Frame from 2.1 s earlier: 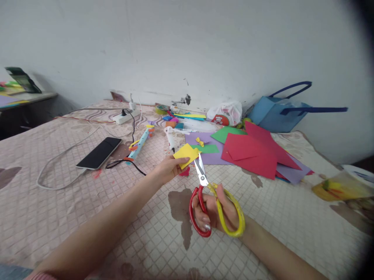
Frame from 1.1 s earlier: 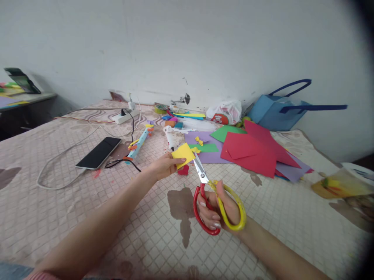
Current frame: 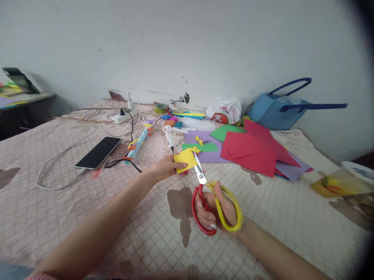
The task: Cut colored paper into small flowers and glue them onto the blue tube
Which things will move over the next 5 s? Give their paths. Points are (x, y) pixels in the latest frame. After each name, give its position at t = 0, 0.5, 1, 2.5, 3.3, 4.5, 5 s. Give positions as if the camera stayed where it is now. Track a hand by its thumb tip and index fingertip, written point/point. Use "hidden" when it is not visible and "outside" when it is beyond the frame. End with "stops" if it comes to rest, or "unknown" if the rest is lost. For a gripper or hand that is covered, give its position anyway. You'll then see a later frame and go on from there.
scissors with red and yellow handles: (207, 190) (206, 190) (207, 190) (243, 166) hidden (242, 168) (242, 168)
folded yellow paper: (185, 159) (185, 159) (188, 163) (191, 169) (237, 156) (201, 176) (202, 177)
left hand: (189, 167)/(191, 160) (188, 166)/(190, 160) (192, 171)/(194, 164) (194, 175)/(194, 169) (215, 149)/(212, 136) (192, 181)/(200, 181) (199, 183)/(196, 183)
right hand: (216, 181)/(202, 207) (215, 183)/(203, 206) (217, 181)/(203, 206) (242, 167)/(249, 165) (236, 160)/(238, 164) (202, 175)/(202, 173) (200, 178)/(200, 178)

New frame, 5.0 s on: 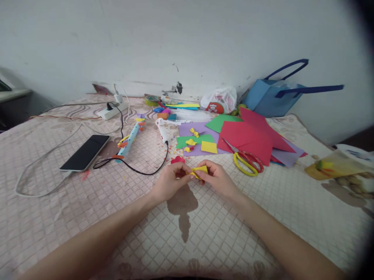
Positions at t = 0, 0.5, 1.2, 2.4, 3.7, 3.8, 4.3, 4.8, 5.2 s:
left hand: (195, 177)/(193, 177) (195, 178)/(191, 169) (193, 176)/(190, 167) (195, 176)/(190, 169) (197, 179)/(193, 176) stops

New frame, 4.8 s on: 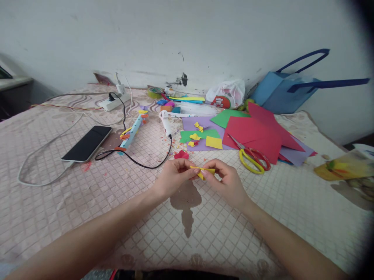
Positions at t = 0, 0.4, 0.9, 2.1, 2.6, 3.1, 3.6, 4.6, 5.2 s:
folded yellow paper: (201, 172) (202, 172) (203, 172) (203, 177) (202, 182) (204, 180) (203, 178) (202, 180) (199, 172)
left hand: (201, 171)/(197, 172) (201, 169)/(198, 172) (198, 165)/(198, 171) (202, 172)/(197, 177) (202, 175)/(196, 180) (203, 176)/(197, 181) (204, 177)/(198, 183) (200, 170)/(194, 176) (196, 166)/(191, 173)

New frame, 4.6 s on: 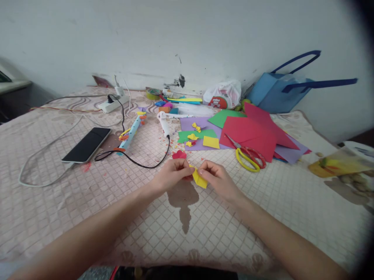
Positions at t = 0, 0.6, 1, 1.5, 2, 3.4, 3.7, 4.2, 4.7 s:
folded yellow paper: (199, 178) (196, 170) (184, 155) (185, 156) (189, 162) (195, 162) (195, 160) (194, 161) (195, 163)
left hand: (197, 169)/(191, 175) (193, 165)/(189, 172) (181, 151)/(178, 156) (181, 151)/(177, 157) (186, 157)/(181, 163) (189, 161)/(185, 166) (190, 163)/(186, 166) (191, 165)/(187, 169) (192, 165)/(188, 171)
right hand: (199, 170)/(202, 176) (196, 171)/(195, 175) (219, 154)/(218, 162) (208, 158)/(205, 158) (221, 150)/(219, 151) (194, 167)/(197, 162) (195, 164)/(198, 157) (195, 166)/(196, 160) (193, 168)/(194, 164)

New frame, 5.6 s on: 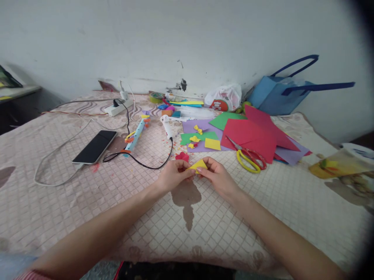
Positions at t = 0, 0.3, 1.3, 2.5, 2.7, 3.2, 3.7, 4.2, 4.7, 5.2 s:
folded yellow paper: (199, 166) (198, 170) (199, 172) (199, 175) (200, 178) (199, 176) (199, 174) (200, 165) (197, 161) (197, 160)
left hand: (197, 172)/(194, 174) (198, 173)/(193, 177) (198, 170)/(194, 173) (192, 159)/(195, 175) (197, 167)/(193, 175) (200, 174)/(195, 181) (197, 169)/(192, 173) (197, 169)/(191, 172) (194, 165)/(189, 169) (195, 165)/(189, 169)
right hand: (198, 169)/(199, 166) (198, 173)/(198, 169) (199, 170)/(200, 172) (201, 170)/(202, 175) (200, 170)/(202, 175) (200, 170)/(202, 176) (200, 169)/(200, 174) (199, 172)/(200, 174) (237, 151)/(242, 152) (245, 157)/(252, 158)

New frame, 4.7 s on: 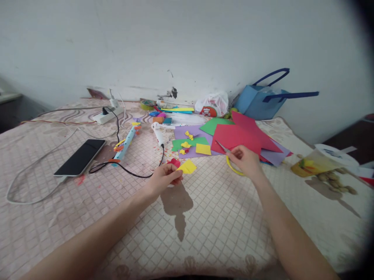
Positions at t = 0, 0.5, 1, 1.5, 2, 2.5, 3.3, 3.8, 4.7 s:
scissors with red and yellow handles: (231, 156) (233, 157) (208, 163) (214, 168) (199, 180) stops
folded yellow paper: (187, 167) (187, 166) (192, 171) (190, 151) (175, 144) (174, 144) (179, 148) stops
left hand: (185, 171)/(180, 176) (185, 171)/(180, 176) (190, 174)/(184, 180) (185, 151)/(183, 156) (168, 146)/(165, 150) (167, 146)/(165, 151) (174, 151)/(171, 155) stops
right hand: (226, 155)/(231, 156) (234, 160)/(241, 161) (196, 170)/(203, 166) (204, 168)/(201, 170) (192, 186)/(196, 189) (189, 189)/(194, 190) (194, 185)/(193, 191) (192, 187)/(194, 191) (190, 185)/(199, 191)

